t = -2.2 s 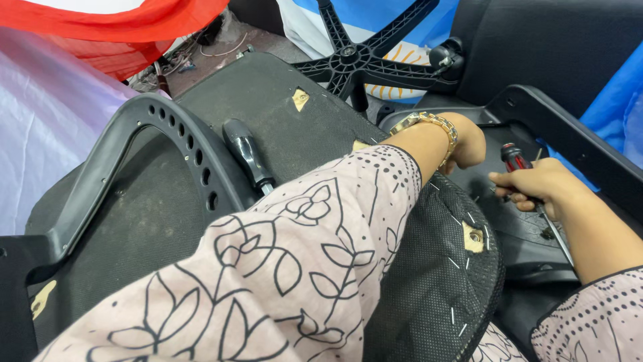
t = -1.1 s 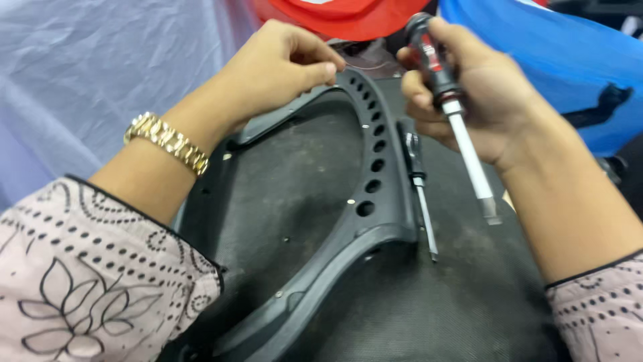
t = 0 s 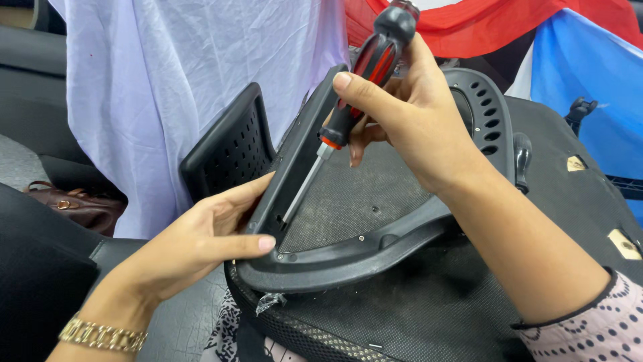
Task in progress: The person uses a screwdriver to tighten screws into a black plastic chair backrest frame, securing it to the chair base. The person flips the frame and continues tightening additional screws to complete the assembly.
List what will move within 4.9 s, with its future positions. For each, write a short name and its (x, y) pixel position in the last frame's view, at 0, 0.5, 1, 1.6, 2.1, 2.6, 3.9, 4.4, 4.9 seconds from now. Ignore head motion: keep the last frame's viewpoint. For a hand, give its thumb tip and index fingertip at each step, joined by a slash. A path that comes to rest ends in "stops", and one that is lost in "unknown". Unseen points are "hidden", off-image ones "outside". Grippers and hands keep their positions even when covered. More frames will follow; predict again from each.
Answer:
black plastic chair frame with holes: (417, 226) (417, 229) (494, 167) (496, 165) (495, 167) (484, 185) (430, 214) (479, 169) (474, 107)
red and black screwdriver: (347, 113) (343, 137) (337, 131) (338, 128) (335, 123) (306, 138) (467, 91) (601, 118) (551, 161)
left hand: (273, 245)/(289, 182) (267, 279)/(287, 188) (279, 128)/(303, 132) (289, 144)/(306, 139) (287, 146)/(302, 139) (292, 165)/(300, 157) (300, 159)/(310, 115) (287, 159)/(273, 84) (304, 110)/(279, 69)
right hand: (342, 84)/(364, 41) (336, 114)/(382, 30) (324, 124)/(368, 25) (327, 127)/(367, 21) (321, 131)/(370, 9) (280, 176)/(308, 63) (519, 44)/(505, 54) (569, 76)/(598, 85) (528, 91)/(530, 114)

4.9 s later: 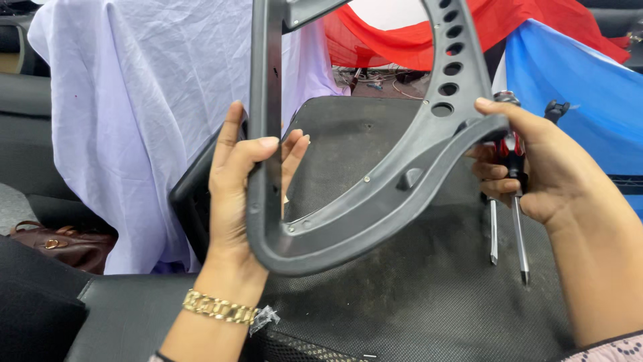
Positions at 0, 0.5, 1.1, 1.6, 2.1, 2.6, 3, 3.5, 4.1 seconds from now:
black plastic chair frame with holes: (442, 121) (449, 146) (436, 170) (444, 169) (454, 153) (440, 139) (404, 139) (383, 140) (383, 140)
red and black screwdriver: (514, 171) (524, 164) (505, 180) (508, 164) outside (572, 75) (584, 150) outside hidden
black flathead screwdriver: (493, 221) (493, 221) (493, 221) (579, 172) outside (601, 115) (620, 105) outside hidden
left hand: (268, 143)/(244, 103) (339, 224)/(293, 138) (331, 271)/(323, 204) (372, 304)/(352, 240) (531, 338)/(462, 282) (609, 290)/(590, 263) (540, 315)/(509, 264) outside outside
right hand: (486, 106)/(490, 128) (499, 131)/(505, 138) (475, 152)/(486, 168) (499, 170)/(528, 183) (589, 112)/(604, 133) (537, 96)/(559, 120) (557, 84)/(536, 114) outside (619, 245)/(632, 264)

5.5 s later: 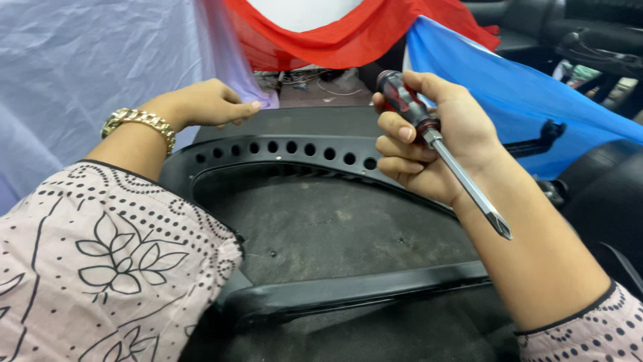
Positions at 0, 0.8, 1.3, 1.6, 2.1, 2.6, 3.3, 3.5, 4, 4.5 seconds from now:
black plastic chair frame with holes: (321, 149) (287, 145) (283, 144) (299, 138) (279, 143) (288, 142) (273, 146) (263, 136) (267, 123) (269, 133)
red and black screwdriver: (422, 123) (265, 87) (285, 112) (310, 67) (281, 99) (286, 100) (240, 85) (226, 78) (247, 66) (237, 73)
left hand: (259, 109)/(245, 115) (211, 129)/(221, 148) (219, 137)/(238, 145) (219, 133)/(245, 138) (222, 143)/(241, 151) (224, 89)/(249, 110) (241, 131)/(257, 135) (228, 133)/(247, 138) (251, 146)/(265, 143) (227, 133)/(247, 123)
right hand: (404, 69)/(379, 99) (245, 58)/(268, 47) (266, 97)/(293, 61) (298, 22)/outside (268, 66)/(312, 33) (268, 67)/(318, 13) (224, 98)/(237, 23) (207, 87)/(217, 18) (228, 81)/(240, 29) (220, 88)/(238, 57)

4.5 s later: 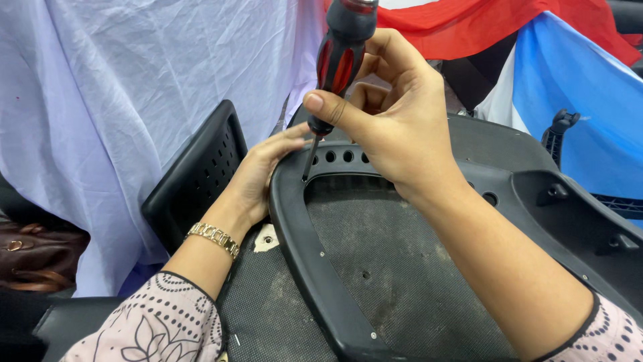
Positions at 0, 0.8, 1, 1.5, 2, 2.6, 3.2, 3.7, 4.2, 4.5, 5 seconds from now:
black plastic chair frame with holes: (354, 159) (370, 162) (371, 170) (358, 169) (359, 171) (378, 170) (371, 172) (412, 177) (405, 171) (395, 166) (372, 168)
red and black screwdriver: (332, 85) (326, 107) (332, 112) (348, 124) (351, 134) (382, 140) (376, 148) (373, 151) (387, 167) (382, 150) (367, 160)
left hand: (294, 138)/(312, 128) (298, 148)/(312, 157) (296, 161)/(311, 156) (300, 163)/(318, 154) (302, 162)/(320, 156) (305, 151)/(330, 157) (301, 136)/(324, 162) (316, 160)/(310, 182) (297, 170)/(303, 180) (290, 167)/(308, 162) (286, 171)/(313, 153)
right hand: (311, 100)/(336, 67) (323, 83)/(346, 66) (325, 86)/(374, 21) (337, 98)/(389, 9) (351, 101)/(386, 41) (394, 110)/(455, 58) (396, 123)/(457, 63) (393, 127)/(409, 72) (404, 145)/(433, 96) (402, 125)/(433, 82) (373, 144)/(437, 105)

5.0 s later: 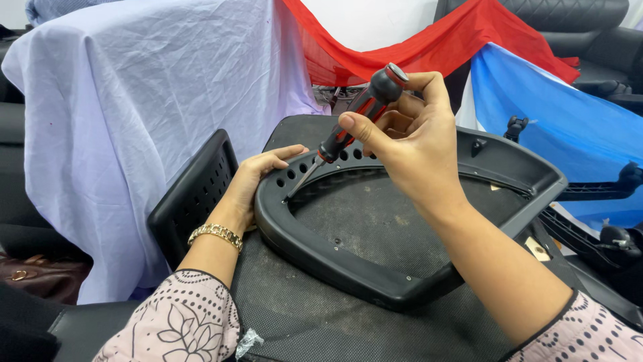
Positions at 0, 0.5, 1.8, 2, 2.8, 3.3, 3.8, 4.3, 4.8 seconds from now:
red and black screwdriver: (344, 133) (336, 130) (329, 124) (325, 125) (338, 126) (329, 128) stops
right hand: (346, 118)/(389, 90) (346, 117)/(370, 73) (338, 105)/(357, 43) (329, 88)/(349, 33) (349, 100)/(371, 51) (340, 108)/(371, 54) (328, 111)/(360, 50) (326, 110)/(354, 40) (337, 101)/(354, 45)

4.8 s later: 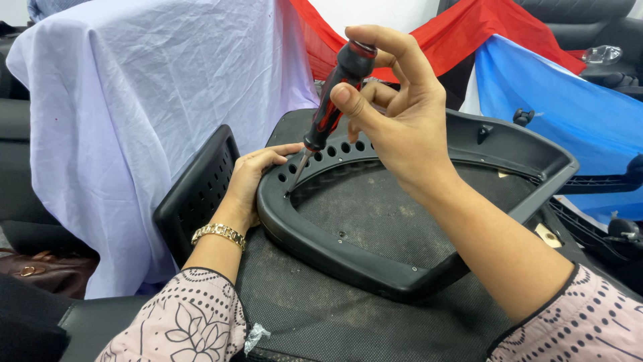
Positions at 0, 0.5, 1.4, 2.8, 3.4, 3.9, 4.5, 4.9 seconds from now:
left hand: (280, 160)/(301, 147) (280, 160)/(301, 148) (273, 147)/(300, 147) (276, 157)/(301, 149) stops
right hand: (335, 91)/(351, 32) (343, 95)/(361, 37) (341, 95)/(356, 28) (348, 86)/(361, 21) (343, 91)/(362, 29) (343, 95)/(360, 30) (336, 102)/(357, 39) (337, 102)/(359, 34)

